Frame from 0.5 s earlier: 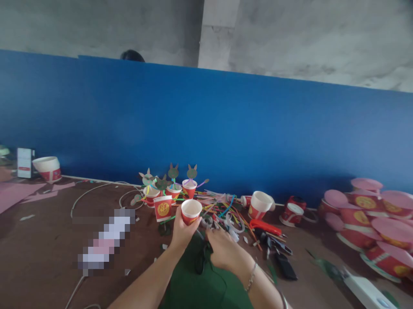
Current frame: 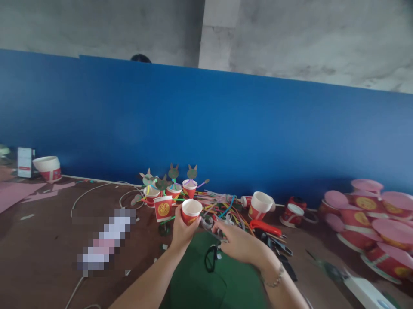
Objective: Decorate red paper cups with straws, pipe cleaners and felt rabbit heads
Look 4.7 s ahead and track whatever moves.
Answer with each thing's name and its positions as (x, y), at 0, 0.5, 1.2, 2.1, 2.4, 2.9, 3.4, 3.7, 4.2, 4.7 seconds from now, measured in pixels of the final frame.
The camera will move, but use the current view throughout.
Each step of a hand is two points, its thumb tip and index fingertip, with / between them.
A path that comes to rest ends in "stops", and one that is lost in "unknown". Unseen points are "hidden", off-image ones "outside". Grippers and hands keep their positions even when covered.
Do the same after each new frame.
red paper cup with gold emblem: (191, 212) (201, 218) (200, 218) (202, 219) (202, 219) (201, 219) (201, 219) (202, 222) (197, 216) (188, 212)
black-handled scissors: (214, 245) (209, 225) (205, 230) (209, 226) (211, 224) (202, 234) (200, 235) (205, 239) (208, 234) (207, 264)
left hand: (199, 217)/(187, 204) (206, 228)/(196, 209) (206, 228)/(196, 208) (204, 229)/(201, 211) (204, 228)/(200, 211) (204, 229)/(202, 213) (204, 229)/(202, 213) (205, 233)/(205, 216) (202, 223)/(196, 208) (197, 215)/(186, 205)
right hand: (227, 245)/(214, 235) (216, 225)/(205, 212) (216, 227)/(203, 214) (215, 230)/(202, 218) (214, 228)/(201, 216) (214, 231)/(203, 218) (213, 231)/(203, 218) (214, 230)/(204, 217) (219, 230)/(206, 218) (213, 258)/(198, 241)

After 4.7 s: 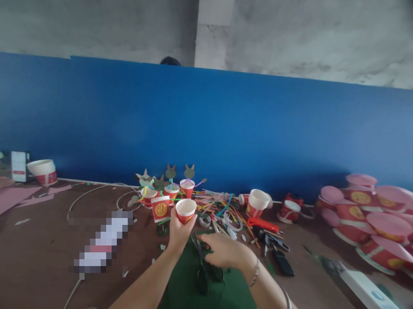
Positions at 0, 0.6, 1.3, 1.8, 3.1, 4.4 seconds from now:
red paper cup with gold emblem: (185, 211) (185, 214) (195, 215) (195, 216) (202, 220) (203, 226)
pale orange straw: hidden hidden (227, 248) (228, 249) (209, 229) (208, 225)
left hand: (194, 214)/(183, 205) (191, 212)/(183, 204) (202, 222)/(195, 210) (202, 223)/(195, 210) (208, 229)/(199, 211) (212, 236)/(203, 215)
right hand: (211, 256)/(196, 240) (236, 241)/(230, 227) (211, 229)/(210, 236) (211, 230)/(209, 236) (207, 236)/(219, 260) (217, 203)/(217, 212)

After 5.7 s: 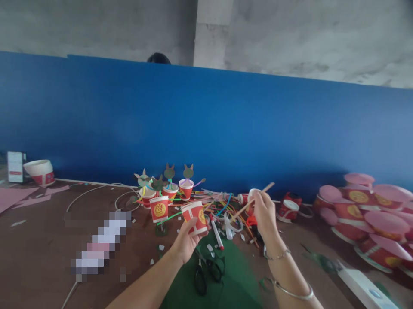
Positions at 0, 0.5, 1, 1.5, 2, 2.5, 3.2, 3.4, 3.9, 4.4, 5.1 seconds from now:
red paper cup with gold emblem: (195, 220) (198, 220) (202, 228) (202, 230) (201, 227) (200, 226) (200, 227) (200, 227) (201, 226) (200, 224) (199, 221)
pale orange straw: (249, 203) (225, 218) (227, 222) (229, 227) (230, 231) (228, 231) (228, 229) (228, 229) (228, 229) (226, 231) (232, 228)
left hand: (197, 217)/(201, 217) (193, 214)/(206, 220) (196, 217)/(211, 230) (198, 219)/(211, 234) (195, 217)/(209, 229) (196, 217)/(208, 227) (195, 217)/(208, 228) (196, 217)/(209, 228) (195, 218)/(208, 228) (194, 216)/(207, 224) (196, 218)/(204, 220)

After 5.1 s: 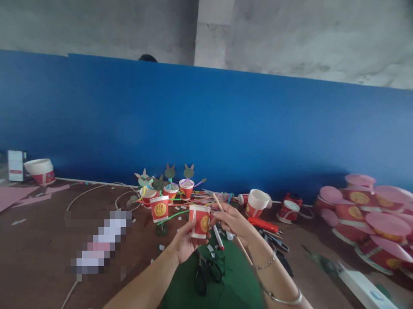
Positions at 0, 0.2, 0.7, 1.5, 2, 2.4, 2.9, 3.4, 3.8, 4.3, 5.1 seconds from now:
red paper cup with gold emblem: (199, 221) (194, 216) (196, 217) (188, 213) (186, 213) (184, 212) (189, 213) stops
black-handled scissors: (205, 264) (205, 264) (205, 264) (205, 264) (200, 270) (207, 266) (204, 227) (203, 225) (202, 230) (210, 242) (203, 225)
pale orange straw: (232, 228) (240, 217) (230, 221) (233, 239) (234, 248) stops
left hand: (197, 219)/(205, 221) (202, 224)/(195, 209) (207, 229)/(196, 210) (183, 208)/(192, 213) (181, 207)/(188, 208) (181, 206)/(185, 208) (182, 206)/(191, 209) stops
right hand: (213, 213)/(211, 209) (234, 193)/(229, 205) (230, 193)/(222, 207) (228, 233)/(224, 233) (213, 276)/(200, 250) (217, 267)/(204, 250) (202, 236)/(199, 235) (198, 231)/(197, 251) (201, 236)/(200, 245) (204, 228)/(194, 235) (201, 233)/(201, 250)

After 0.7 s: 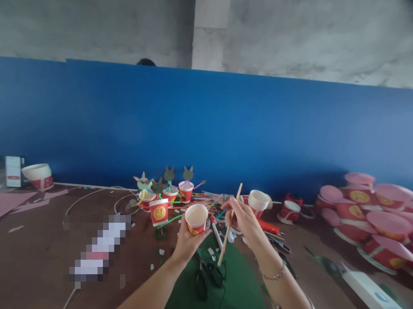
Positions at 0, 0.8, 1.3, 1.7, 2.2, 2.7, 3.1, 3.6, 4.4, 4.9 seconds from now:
red paper cup with gold emblem: (196, 220) (188, 216) (186, 216) (184, 215) (189, 216) stops
black-handled scissors: (205, 268) (205, 268) (201, 275) (207, 270) (204, 231) (203, 228) (202, 233) (211, 245) (204, 228) (200, 236)
pale orange straw: (230, 224) (233, 242) (235, 251) stops
left hand: (208, 232)/(196, 213) (183, 211)/(192, 216) (181, 210)/(188, 211) (181, 209)/(185, 211) (182, 209)/(191, 212) stops
right hand: (230, 195)/(222, 209) (229, 236)/(225, 236) (214, 280)/(201, 254) (219, 271)/(205, 253) (203, 239)/(199, 238) (199, 234)/(198, 255) (201, 239)/(201, 249) (204, 231)/(194, 238) (201, 236)/(202, 254) (202, 241)/(200, 247)

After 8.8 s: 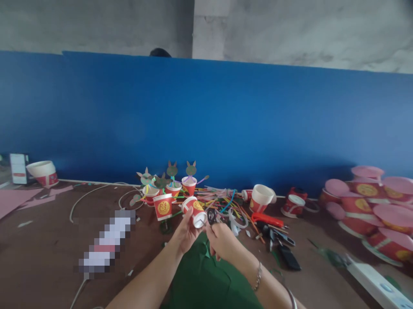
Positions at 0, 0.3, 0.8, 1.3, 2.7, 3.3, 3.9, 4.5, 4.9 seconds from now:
red paper cup with gold emblem: (195, 212) (192, 210) (195, 212) (192, 210) (189, 208) (202, 215) (206, 219) stops
black-handled scissors: (212, 221) (217, 235) (211, 221) (215, 237) (217, 251) stops
pale orange straw: hidden hidden hidden hidden hidden (244, 218) (225, 210) (226, 210) (219, 228)
left hand: (193, 206)/(199, 207) (192, 207)/(200, 207) (194, 207)/(198, 208) (192, 206)/(200, 209) (198, 211)/(187, 201) (212, 225)/(199, 206) (216, 229)/(203, 208) stops
right hand: (203, 228)/(209, 246) (207, 224)/(201, 228) (202, 228)/(206, 243) (206, 224)/(199, 228) (228, 233)/(227, 234) (242, 196)/(243, 183) (221, 213)/(215, 211) (221, 213)/(213, 212) (213, 225)/(207, 219)

